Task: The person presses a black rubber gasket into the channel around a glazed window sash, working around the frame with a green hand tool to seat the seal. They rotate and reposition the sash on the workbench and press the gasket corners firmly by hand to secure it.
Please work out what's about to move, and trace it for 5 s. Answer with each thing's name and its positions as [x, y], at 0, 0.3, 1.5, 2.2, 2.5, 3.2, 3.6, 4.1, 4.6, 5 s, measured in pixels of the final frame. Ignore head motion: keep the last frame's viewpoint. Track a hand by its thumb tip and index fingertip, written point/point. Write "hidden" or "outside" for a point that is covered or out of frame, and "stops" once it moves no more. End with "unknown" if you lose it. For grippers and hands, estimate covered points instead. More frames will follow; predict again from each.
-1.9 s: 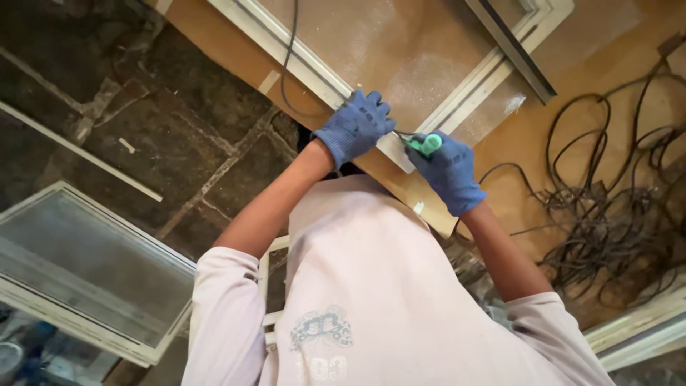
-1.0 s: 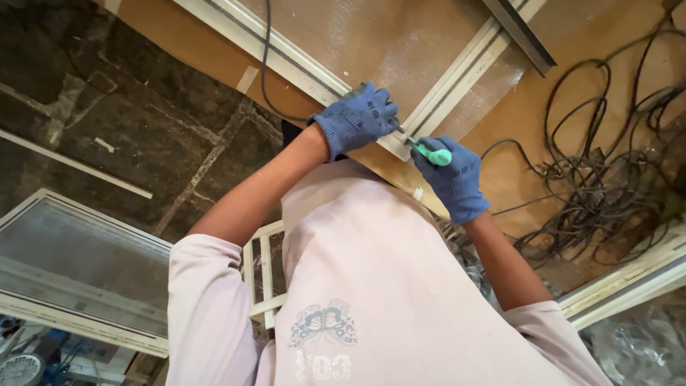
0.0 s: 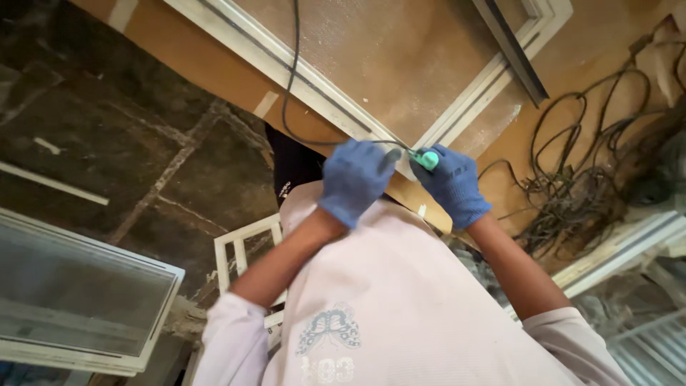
black rubber gasket cord: [292, 127] [294, 128] [395, 92] [402, 86] [404, 97] [405, 104] [403, 109] [406, 109] [404, 107] [400, 98]
green roller hand tool: [426, 160] [423, 153] [424, 155] [441, 154] [441, 171] [436, 191] [439, 187] [442, 193] [444, 191] [456, 149]
left hand: [395, 154]/[380, 161] [346, 129]/[353, 148] [366, 97]/[356, 99] [372, 93]/[362, 94] [372, 100]/[362, 100] [372, 106]/[363, 107] [372, 107]/[362, 110] [372, 106]/[363, 110] [371, 105]/[361, 106] [371, 106]/[361, 101]
right hand: [412, 163]/[416, 157] [409, 158]/[414, 152] [406, 156]/[412, 152] [419, 160]/[424, 149] [434, 183]/[438, 177] [434, 184]/[438, 206] [433, 177]/[439, 201] [436, 181]/[442, 208] [439, 178]/[439, 204] [427, 165]/[437, 143]

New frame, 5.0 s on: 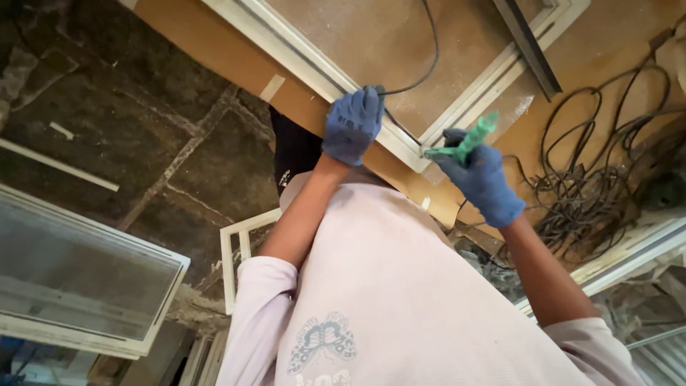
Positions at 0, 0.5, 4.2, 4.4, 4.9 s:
white window sash: [397, 43] [397, 43] outside outside outside
black rubber gasket cord: [411, 88] [411, 90] outside outside outside
green roller hand tool: [466, 143] [444, 144] outside outside [341, 3]
left hand: [380, 95]/[370, 90] [380, 94]/[370, 91] outside outside outside
right hand: [436, 158]/[447, 136] [426, 154]/[428, 140] [298, 9]/[305, 3] [307, 13]/outside [307, 24]/[311, 8]

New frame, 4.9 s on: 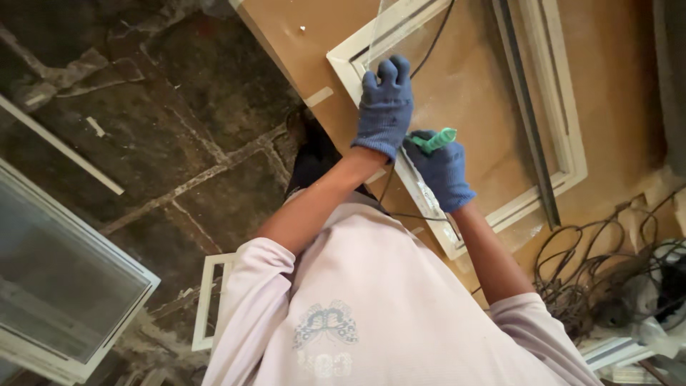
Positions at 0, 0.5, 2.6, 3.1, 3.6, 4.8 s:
black rubber gasket cord: [415, 71] [343, 31] hidden [348, 13] [361, 15] outside
green roller hand tool: [435, 140] [429, 135] [449, 201] [405, 60] [399, 64] [486, 224]
left hand: [394, 83]/[394, 67] [345, 40]/[340, 39] unknown
right hand: [407, 144]/[411, 135] [402, 138]/[407, 132] [428, 199]/[433, 194] [377, 78]/[382, 82] [374, 77]/[381, 77] [457, 210]/[460, 198]

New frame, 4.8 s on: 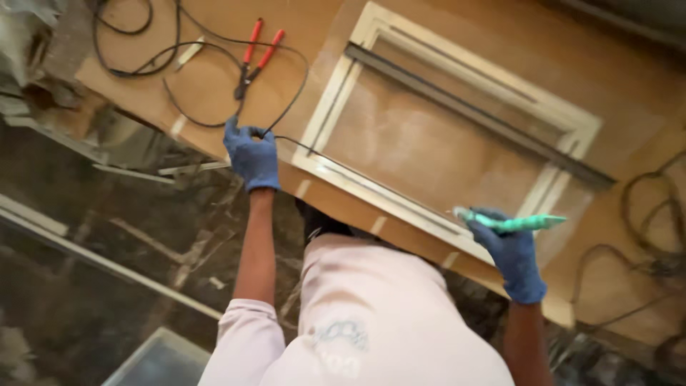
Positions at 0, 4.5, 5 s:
black rubber gasket cord: [277, 123] [179, 39] [179, 39]
green roller hand tool: [509, 223] [332, 193] [342, 200]
left hand: [265, 128]/[259, 132] [340, 60]/[334, 22] [294, 140]/[298, 129]
right hand: [470, 223]/[471, 212] [315, 175]/[324, 181] [322, 181]/[331, 187]

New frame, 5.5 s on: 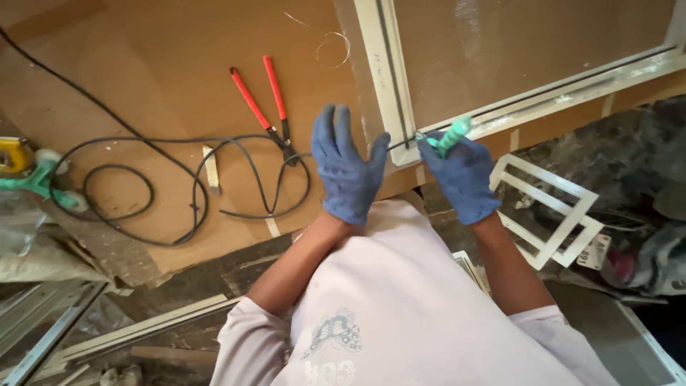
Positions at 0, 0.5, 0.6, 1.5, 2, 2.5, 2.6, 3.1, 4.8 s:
white window sash: [525, 32] [531, 13] [533, 5] outside outside outside outside outside hidden
black rubber gasket cord: [198, 177] [198, 177] [198, 177] [198, 177] [192, 175] [247, 207] [232, 188] [181, 154] hidden
green roller hand tool: [450, 137] [448, 119] [449, 102] outside outside outside outside outside [438, 136]
left hand: [383, 142]/[349, 119] [414, 183]/[416, 158] [413, 179]/[416, 153] [391, 196]/[397, 201] [327, 147]/[328, 119] [474, 95]/[492, 83] outside outside unknown
right hand: [419, 140]/[428, 138] [416, 123]/[423, 129] [415, 108]/[423, 111] outside outside outside outside outside [408, 134]/[413, 141]

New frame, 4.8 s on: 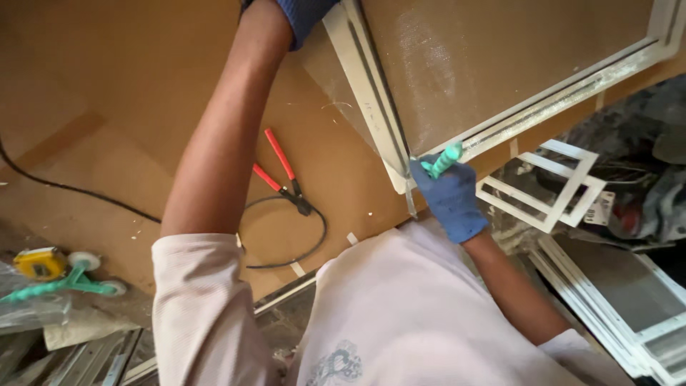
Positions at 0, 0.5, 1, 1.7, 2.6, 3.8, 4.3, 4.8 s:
white window sash: hidden hidden [514, 25] [513, 59] [518, 29] [485, 81] [480, 77] [483, 74]
black rubber gasket cord: hidden hidden [177, 235] [189, 233] [187, 232] hidden hidden [200, 239]
green roller hand tool: [443, 161] [428, 56] [422, 73] [427, 133] [420, 92] [470, 243] [445, 224] [524, 160]
right hand: [413, 163]/[418, 167] [386, 75]/[394, 82] [388, 87]/[395, 94] [397, 133]/[401, 134] [375, 91]/[387, 97] [467, 217]/[454, 203] [455, 203]/[450, 197] [526, 143]/[526, 141]

